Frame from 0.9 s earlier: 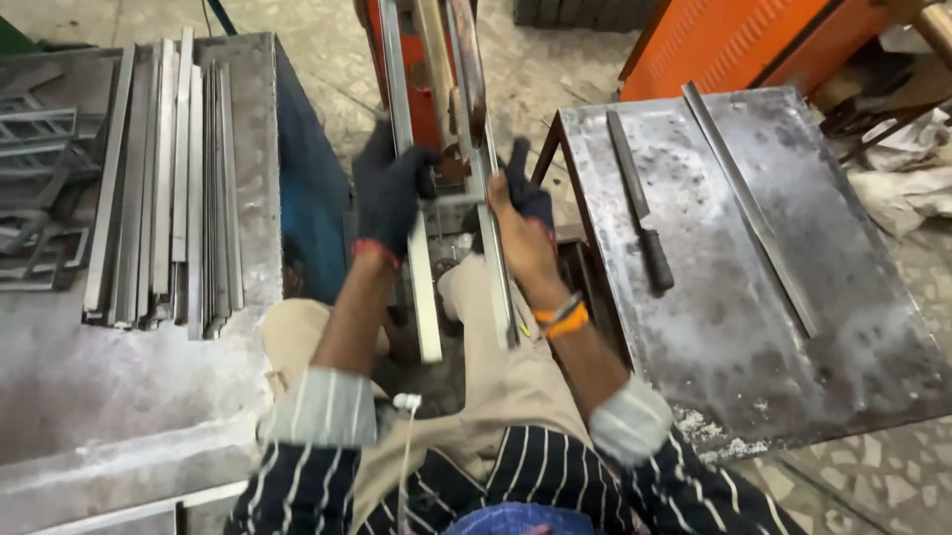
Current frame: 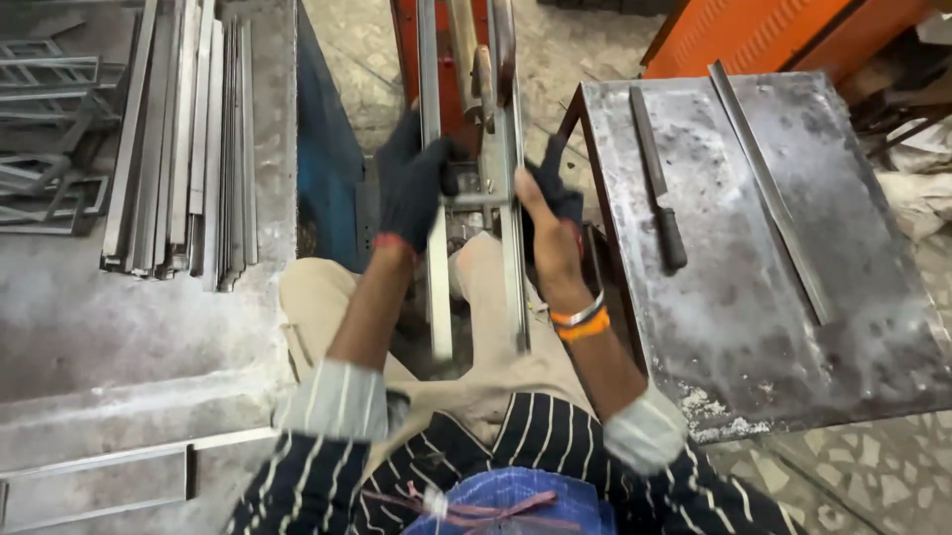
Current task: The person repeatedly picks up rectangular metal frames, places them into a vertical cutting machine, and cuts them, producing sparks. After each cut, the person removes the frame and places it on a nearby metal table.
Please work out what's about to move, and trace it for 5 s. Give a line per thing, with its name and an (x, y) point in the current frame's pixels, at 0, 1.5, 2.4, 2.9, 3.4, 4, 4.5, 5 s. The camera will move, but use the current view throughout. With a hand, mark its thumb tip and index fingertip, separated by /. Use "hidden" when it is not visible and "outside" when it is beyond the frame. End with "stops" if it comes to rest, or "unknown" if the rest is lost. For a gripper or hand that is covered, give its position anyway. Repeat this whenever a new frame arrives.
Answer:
metal frame with two long rails: (469, 104) (401, 228) outside outside stops
flat metal jig plate with rod: (515, 171) (450, 211) (267, 353) (322, 270) (373, 272) (368, 283) (369, 268) (380, 176)
long metal channel strip: hidden hidden hidden hidden (241, 183) (254, 238) (297, 188) (350, 136)
left hand: (445, 141)/(439, 99) (391, 273)/(391, 254) outside (256, 307)/(242, 308) (249, 297)/(248, 302) (261, 338)/(258, 345) (333, 238)/(345, 246) (408, 282)/(400, 272)
right hand: (524, 180)/(515, 167) (441, 275)/(449, 278) (295, 370)/(304, 381) (338, 305)/(325, 303) (386, 303)/(374, 308) (383, 311)/(369, 316) (377, 288)/(384, 302) (385, 225)/(398, 212)

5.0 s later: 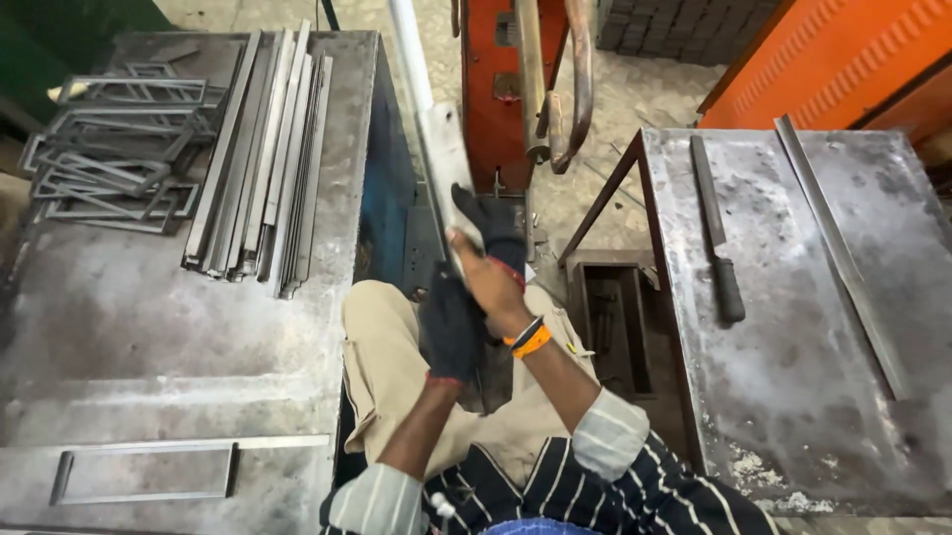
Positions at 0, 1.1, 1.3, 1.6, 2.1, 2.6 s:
flat metal jig plate with rod: (452, 181) (379, 271) (354, 294) (348, 314) (367, 298) (389, 277)
long metal channel strip: (425, 141) (358, 273) (346, 307) (355, 335) (375, 321) (390, 294)
metal frame with one long rail: (146, 467) (146, 467) (146, 467) (146, 467) (133, 451) (154, 258)
left hand: (464, 286)/(456, 275) (335, 236)/(367, 251) (302, 267)/(336, 277) (235, 383)/(234, 372) (207, 413)/(210, 410) (117, 212)/(74, 154)
right hand: (452, 228)/(463, 217) (430, 313)/(411, 339) (410, 320)/(391, 351) (409, 333)/(397, 371) (420, 319)/(400, 351) (438, 313)/(403, 348)

